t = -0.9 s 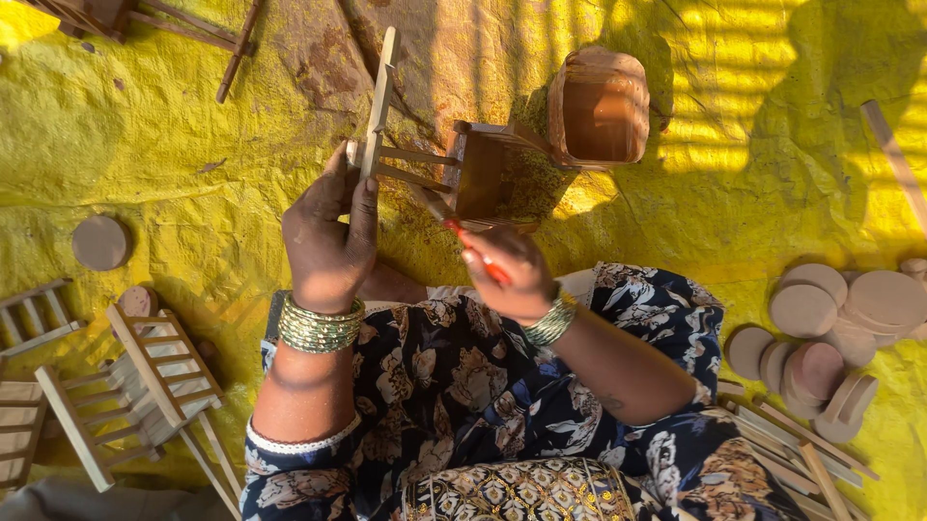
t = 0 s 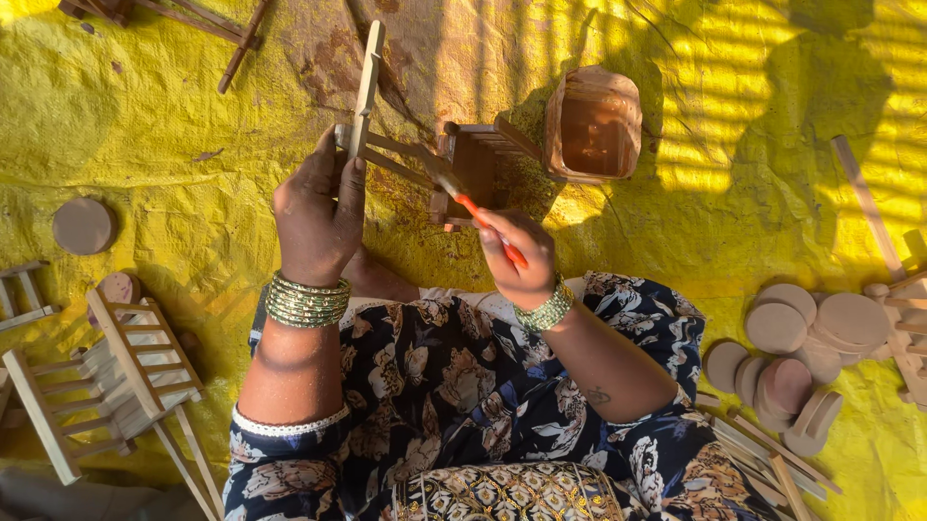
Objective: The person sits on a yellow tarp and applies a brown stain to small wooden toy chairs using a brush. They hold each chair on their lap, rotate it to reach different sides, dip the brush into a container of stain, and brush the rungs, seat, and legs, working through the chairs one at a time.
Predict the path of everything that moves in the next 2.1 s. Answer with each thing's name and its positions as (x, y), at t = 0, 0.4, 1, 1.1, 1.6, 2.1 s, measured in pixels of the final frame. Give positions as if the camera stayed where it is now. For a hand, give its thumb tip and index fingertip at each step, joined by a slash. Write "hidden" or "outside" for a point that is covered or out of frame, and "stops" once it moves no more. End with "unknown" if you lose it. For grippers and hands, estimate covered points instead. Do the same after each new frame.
orange-handled paintbrush: (469, 205) (464, 219) (485, 210) (480, 207) (464, 218) (440, 224)
left hand: (356, 161)/(335, 124) (368, 166)/(347, 127) (377, 173)/(357, 133) (375, 172)/(353, 132) (377, 172)/(358, 132) (370, 167)/(349, 132)
right hand: (486, 232)/(481, 215) (473, 235)/(472, 220) (497, 226)/(494, 213) (492, 223)/(490, 213) (470, 234)/(470, 215) (455, 254)/(453, 224)

